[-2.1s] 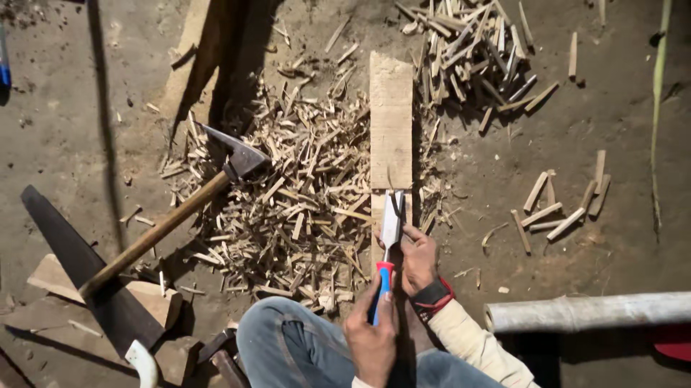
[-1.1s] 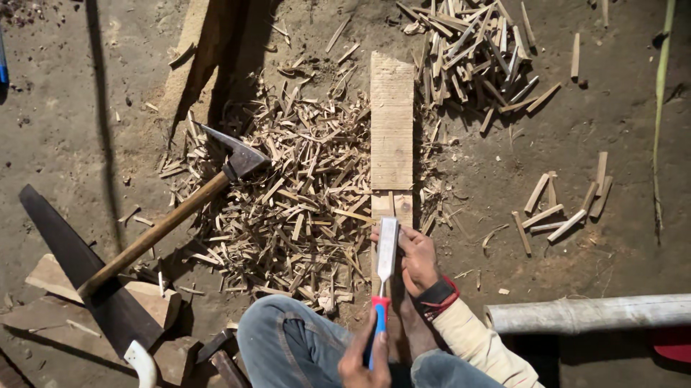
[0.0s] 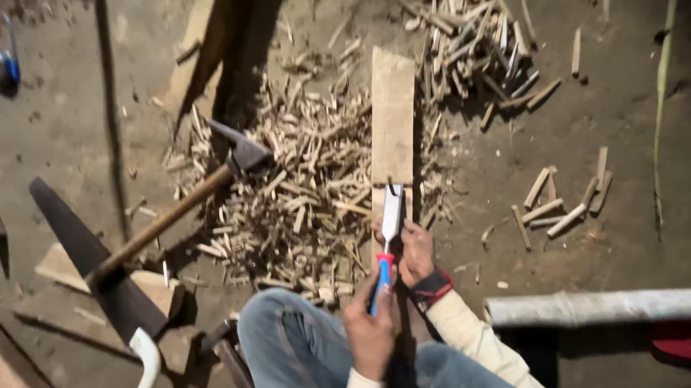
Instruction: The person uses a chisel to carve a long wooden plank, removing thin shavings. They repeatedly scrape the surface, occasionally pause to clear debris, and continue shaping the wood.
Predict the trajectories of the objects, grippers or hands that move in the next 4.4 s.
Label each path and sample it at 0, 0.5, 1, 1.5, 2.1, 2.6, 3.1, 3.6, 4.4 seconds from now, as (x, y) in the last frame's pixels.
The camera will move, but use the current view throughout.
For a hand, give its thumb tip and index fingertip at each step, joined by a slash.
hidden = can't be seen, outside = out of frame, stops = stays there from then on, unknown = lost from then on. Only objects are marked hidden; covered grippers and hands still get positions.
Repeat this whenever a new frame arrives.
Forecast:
chisel with blue and red handle: (387, 250) (381, 283) (382, 282) (381, 270) (385, 263) (380, 252) (371, 273) (377, 266) (376, 265)
small wooden peg: (391, 188) (392, 202) (392, 201) (391, 198) (394, 197) (393, 182) (392, 206) stops
left hand: (385, 294)/(377, 273) (382, 327)/(374, 305) (382, 326)/(374, 304) (380, 310)/(374, 290) (384, 301)/(378, 281) (375, 289)/(369, 270) (377, 319)/(361, 290) (383, 311)/(369, 283) (383, 311)/(368, 282)
right hand: (395, 219)/(381, 214) (394, 218)/(380, 215) (392, 219)/(381, 213) (394, 220)/(382, 213) (394, 222)/(381, 217) (396, 220)/(381, 212) (405, 218)/(391, 215) (401, 217)/(397, 210) (404, 220)/(403, 207)

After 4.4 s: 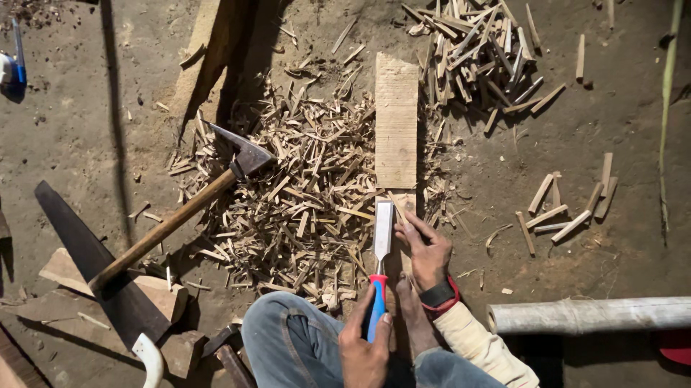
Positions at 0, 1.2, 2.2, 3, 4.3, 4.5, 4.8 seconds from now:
chisel with blue and red handle: (379, 269) (381, 257) (385, 261) (357, 265) (383, 263) (378, 260) (373, 278)
small wooden peg: (398, 211) (396, 207) (391, 202) (393, 211) (394, 204) (416, 191) (457, 169)
left hand: (386, 316)/(371, 287) (385, 299)/(377, 277) (388, 292)/(377, 271) (359, 302)/(348, 281) (386, 305)/(376, 281) (380, 298)/(370, 276) (373, 313)/(360, 290)
right hand: (407, 224)/(406, 211) (395, 227)/(411, 200) (395, 224)/(413, 196) (398, 223)/(408, 200) (394, 226)/(406, 208) (394, 231)/(397, 221) (453, 192)/(461, 178)

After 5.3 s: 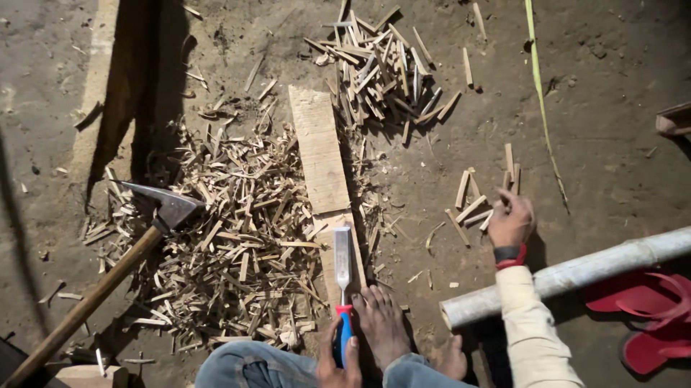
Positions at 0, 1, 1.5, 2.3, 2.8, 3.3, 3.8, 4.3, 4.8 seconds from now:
chisel with blue and red handle: (343, 299) (311, 303) (315, 303) (327, 301) (337, 305) (333, 279) (340, 288) (340, 270) (314, 300)
pale wooden peg: (440, 219) (349, 229) (347, 228) (340, 231) (334, 225) (333, 223) (331, 221) (332, 225) (334, 229)
left hand: (353, 332)/(335, 311) (322, 343)/(307, 325) (326, 344)/(314, 325) (340, 348)/(321, 322) (345, 350)/(331, 326) (343, 322)/(331, 304) (355, 323)/(342, 307) (352, 307)/(340, 290) (329, 350)/(309, 319)
right hand: (497, 194)/(498, 179) (367, 241)/(364, 237) (367, 239)/(360, 242) (354, 247)/(350, 236) (345, 250)/(344, 238) (344, 248)/(343, 238) (344, 246)/(344, 235) (342, 237)/(340, 226) (344, 240)/(340, 228)

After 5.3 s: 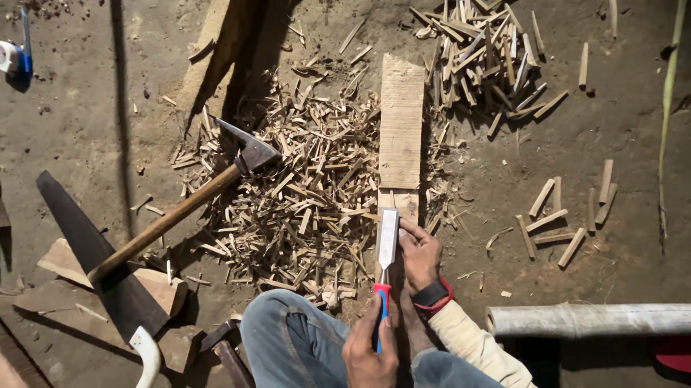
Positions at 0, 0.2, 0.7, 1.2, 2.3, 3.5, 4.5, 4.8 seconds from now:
chisel with blue and red handle: (383, 279) (385, 278) (377, 248) (373, 284) stops
thin brown wooden peg: (525, 236) (525, 236) (525, 236) (525, 236) (525, 236) (456, 221) (402, 207) (401, 206)
left hand: (385, 320)/(375, 296) (386, 320)/(378, 296) (375, 282)/(369, 260) (380, 324)/(366, 301) (387, 319)/(371, 296) (382, 322)/(367, 299) (385, 325)/(366, 298) (381, 330)/(365, 298)
right hand: (398, 226)/(396, 213) (398, 227)/(397, 214) (397, 216)/(395, 205) (410, 224)/(406, 213) (407, 288)/(405, 265) (472, 241)/(462, 232) (407, 229)/(413, 211) (401, 228)/(401, 210)

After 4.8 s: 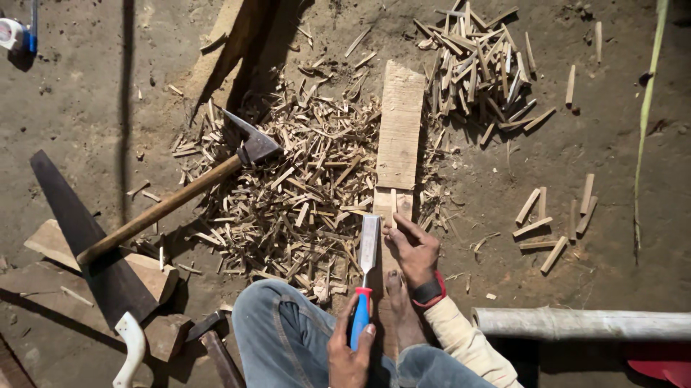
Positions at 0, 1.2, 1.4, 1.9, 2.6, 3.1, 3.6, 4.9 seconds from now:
chisel with blue and red handle: (364, 282) (383, 254) (380, 269) (381, 271) (384, 262) (386, 261) (379, 260) (388, 251)
left hand: (368, 327)/(355, 295) (381, 299)/(374, 279) (378, 309)/(372, 287) (378, 310)/(373, 291) (383, 299)/(375, 278) (384, 294)/(377, 273) (376, 302)/(369, 283) (390, 285)/(382, 267)
right hand: (393, 230)/(394, 212) (394, 233)/(421, 199) stops

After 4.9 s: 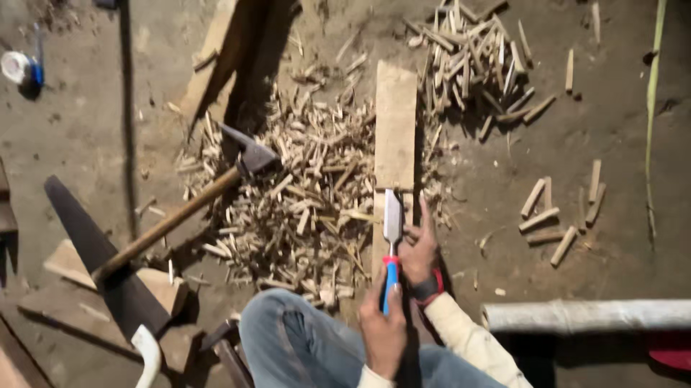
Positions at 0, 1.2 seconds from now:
chisel with blue and red handle: (392, 252) (379, 279)
left hand: (396, 287)/(387, 269) (379, 323)/(370, 297)
right hand: (399, 236)/(423, 199) (392, 230)/(394, 216)

